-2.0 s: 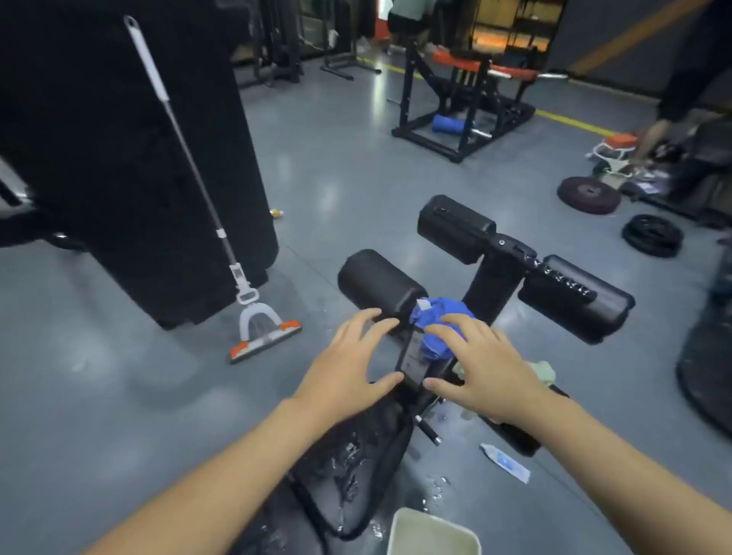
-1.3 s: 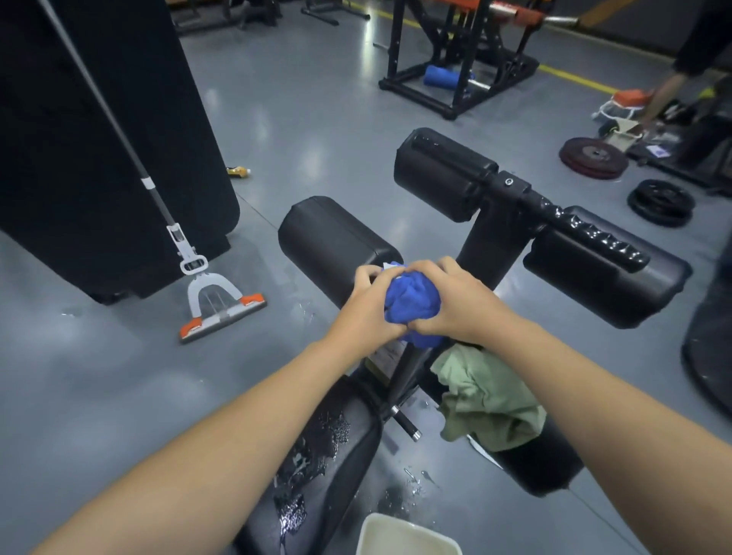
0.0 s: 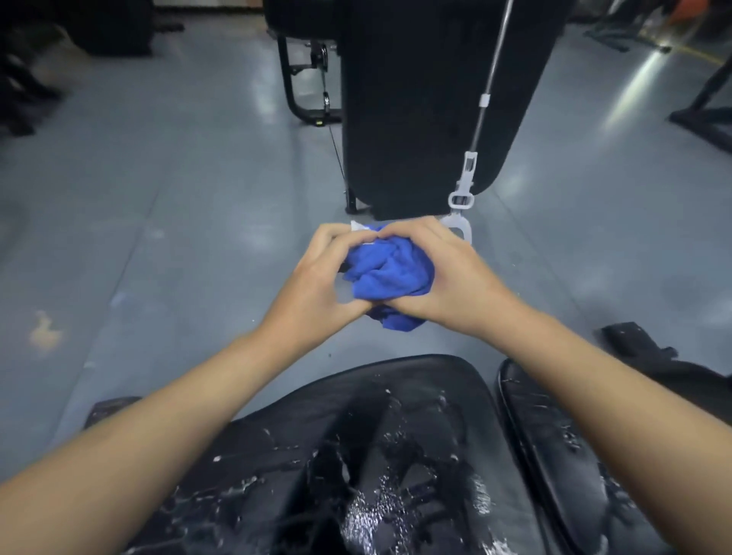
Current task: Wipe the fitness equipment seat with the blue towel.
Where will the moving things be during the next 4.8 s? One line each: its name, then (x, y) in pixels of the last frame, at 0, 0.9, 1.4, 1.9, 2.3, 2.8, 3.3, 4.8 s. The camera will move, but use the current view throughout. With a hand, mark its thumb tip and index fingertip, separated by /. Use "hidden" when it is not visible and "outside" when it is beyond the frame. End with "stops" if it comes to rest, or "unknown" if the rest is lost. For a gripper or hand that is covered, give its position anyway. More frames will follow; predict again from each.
blue towel: (389, 272) (397, 405) outside outside (577, 539) (563, 514) (565, 502) (544, 397)
left hand: (379, 298)/(376, 238) (392, 402)/(389, 357) outside/(591, 515) (508, 549)/(505, 481) (492, 535)/(494, 469) (483, 524)/(489, 465) (491, 520)/(490, 463) (517, 504)/(511, 465)
right hand: (379, 300)/(380, 237) (376, 427)/(390, 361) outside/(593, 527) outside/(567, 496) (543, 542)/(560, 485) (536, 507)/(539, 463) (539, 501)/(539, 463) (526, 388)/(533, 366)

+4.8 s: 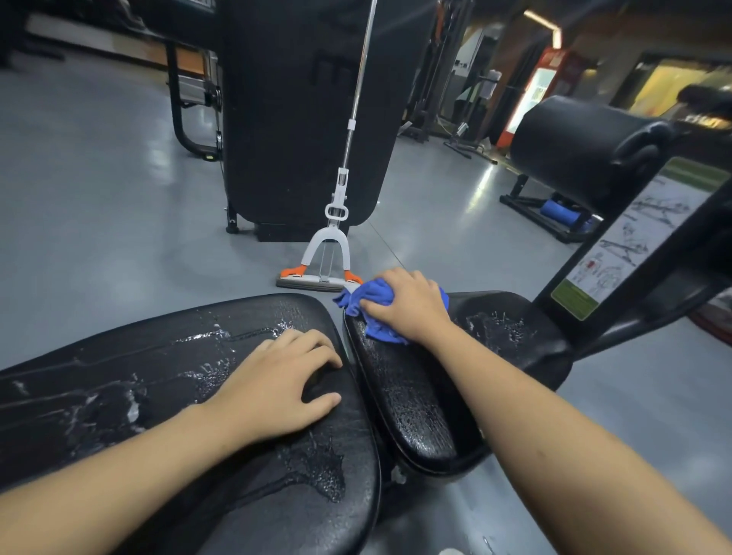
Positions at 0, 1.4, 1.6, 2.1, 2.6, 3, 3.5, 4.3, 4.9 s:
blue towel: (379, 307) (421, 343) (419, 322) (427, 394) (452, 371) (475, 333) (476, 352) (494, 349) (487, 345)
left hand: (341, 397)/(342, 369) (356, 416)/(356, 390) stops
right hand: (362, 300)/(373, 291) (406, 343)/(411, 318) (404, 321)/(416, 302) (419, 403)/(424, 373) (443, 377)/(451, 354) (463, 328)/(474, 314) (465, 351)/(470, 330) (486, 348)/(488, 325) (476, 349)/(484, 327)

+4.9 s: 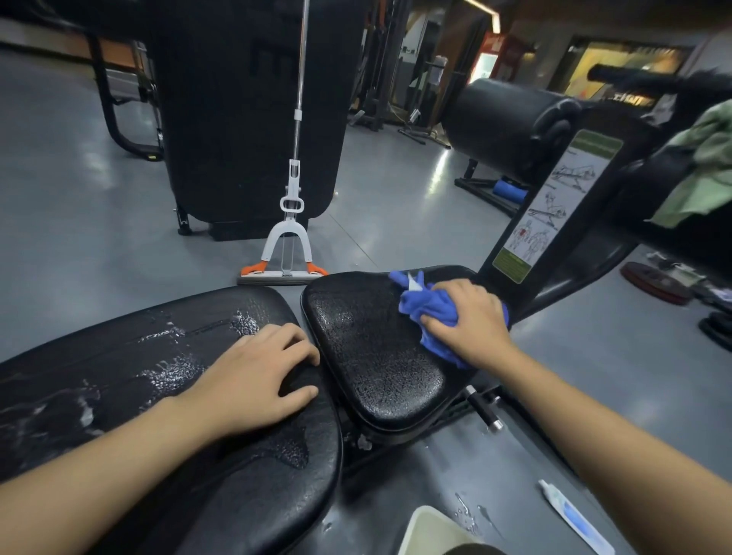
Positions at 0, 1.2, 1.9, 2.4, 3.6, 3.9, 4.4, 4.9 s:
blue towel: (435, 312) (333, 284) (354, 281) (428, 269) (313, 302) (319, 313) (325, 325) (370, 394)
left hand: (317, 390)/(317, 365) (319, 386)/(317, 362) (318, 387)/(316, 361) (317, 387)/(317, 361) (309, 392)/(315, 360) (313, 394)/(311, 361) (307, 393)/(285, 364) (306, 397)/(288, 367)
right hand: (424, 317)/(431, 297) (319, 275)/(328, 272) (333, 273)/(343, 271) (407, 258)/(409, 258) (291, 296)/(293, 291) (302, 324)/(299, 312) (306, 331)/(307, 317) (355, 440)/(351, 411)

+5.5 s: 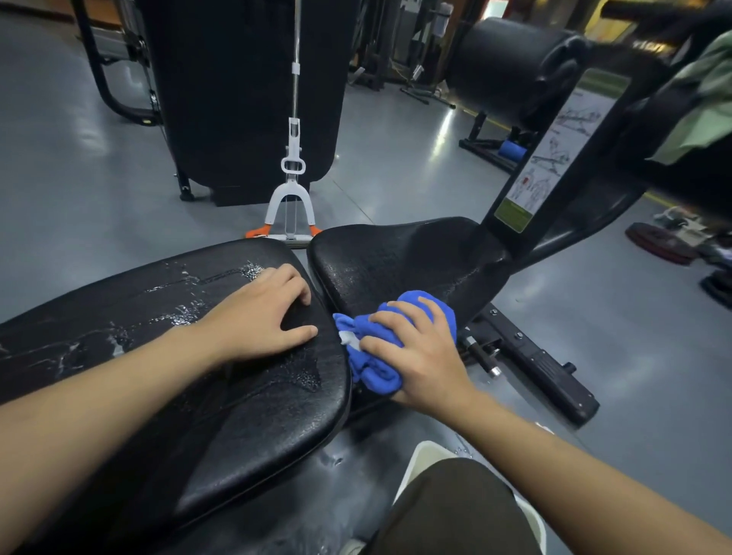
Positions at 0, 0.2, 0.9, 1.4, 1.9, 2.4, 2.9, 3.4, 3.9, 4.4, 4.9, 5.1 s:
blue towel: (382, 343) (387, 348) (463, 296) (487, 261) (471, 262) (450, 225) (455, 260) (410, 248) (291, 334) (270, 316) (268, 357) (260, 375)
left hand: (317, 330)/(302, 309) (321, 330)/(307, 312) (325, 327)/(312, 311) (327, 325)/(312, 311) (328, 324)/(312, 310) (326, 324)/(313, 309) (320, 326)/(313, 309) (240, 336)/(242, 306) (166, 386)/(180, 334) (145, 405)/(162, 356) (141, 408)/(166, 351) (141, 408)/(167, 351)
right hand: (366, 360)/(370, 343) (381, 370)/(382, 332) (453, 308)/(466, 283) (483, 249)/(491, 235) (459, 256)/(466, 244) (437, 207)/(445, 212) (442, 258)/(444, 242) (396, 235)/(406, 232) (275, 355)/(275, 335) (253, 333)/(248, 312) (256, 397)/(250, 361) (258, 418)/(244, 385)

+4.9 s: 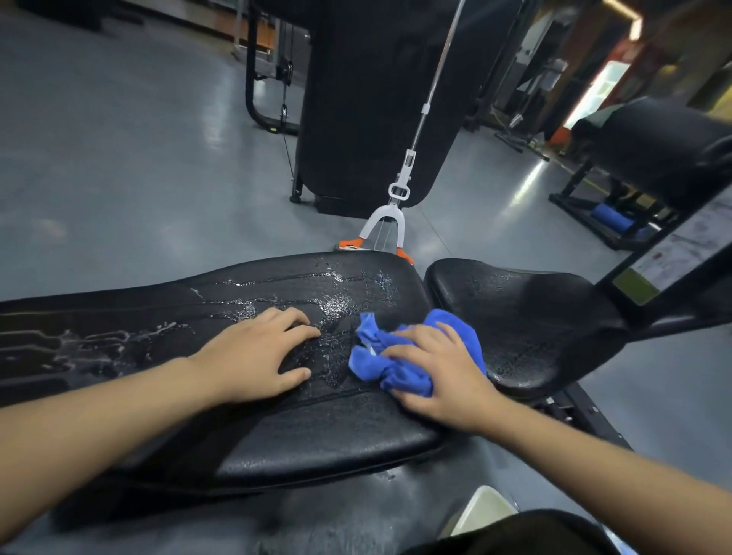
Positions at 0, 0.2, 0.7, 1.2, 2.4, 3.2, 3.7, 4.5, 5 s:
blue towel: (404, 358) (396, 372) (396, 312) (381, 377) (359, 290) (324, 302) (314, 286) (324, 347) (322, 428)
left hand: (313, 370)/(323, 330) (312, 370)/(323, 330) (318, 363)/(326, 326) (305, 369)/(323, 329) (274, 364)/(288, 328) (245, 374)/(265, 332) (231, 384)/(250, 340) (205, 420)/(223, 372) (206, 427)/(223, 382)
right hand: (391, 389)/(385, 357) (391, 408)/(380, 376) (387, 324)/(380, 302) (383, 403)/(360, 367) (346, 292)/(340, 267) (317, 316)/(304, 295) (302, 294)/(296, 275) (311, 363)/(304, 332) (319, 460)/(304, 418)

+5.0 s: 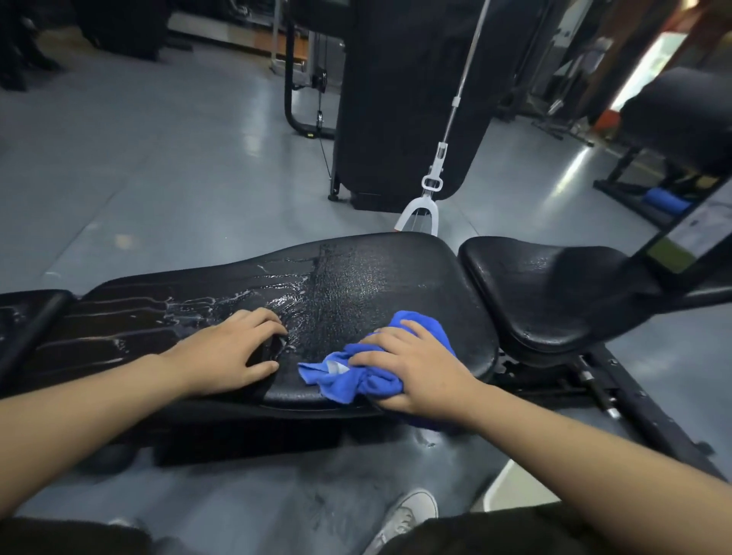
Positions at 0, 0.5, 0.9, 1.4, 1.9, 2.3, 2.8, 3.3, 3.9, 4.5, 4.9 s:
blue towel: (372, 368) (402, 307) (368, 363) (370, 300) (311, 328) (303, 307) (294, 303) (297, 300) (314, 264) (292, 287) (266, 342)
left hand: (280, 363)/(291, 332) (266, 366)/(274, 336) (256, 372)/(266, 338) (247, 383)/(255, 339) (225, 372)/(235, 332) (202, 370)/(213, 330) (191, 373)/(205, 331) (194, 359)/(205, 322) (200, 351)/(205, 326) (191, 365)/(200, 324) (181, 369)/(193, 327)
right hand: (370, 392)/(356, 361) (388, 313)/(386, 293) (361, 377)/(348, 349) (350, 301)/(358, 281) (301, 340)/(292, 316) (283, 320)/(280, 303) (278, 312)/(274, 297) (285, 310)/(282, 293) (297, 252)/(305, 242) (275, 291)/(275, 276) (251, 355)/(255, 325)

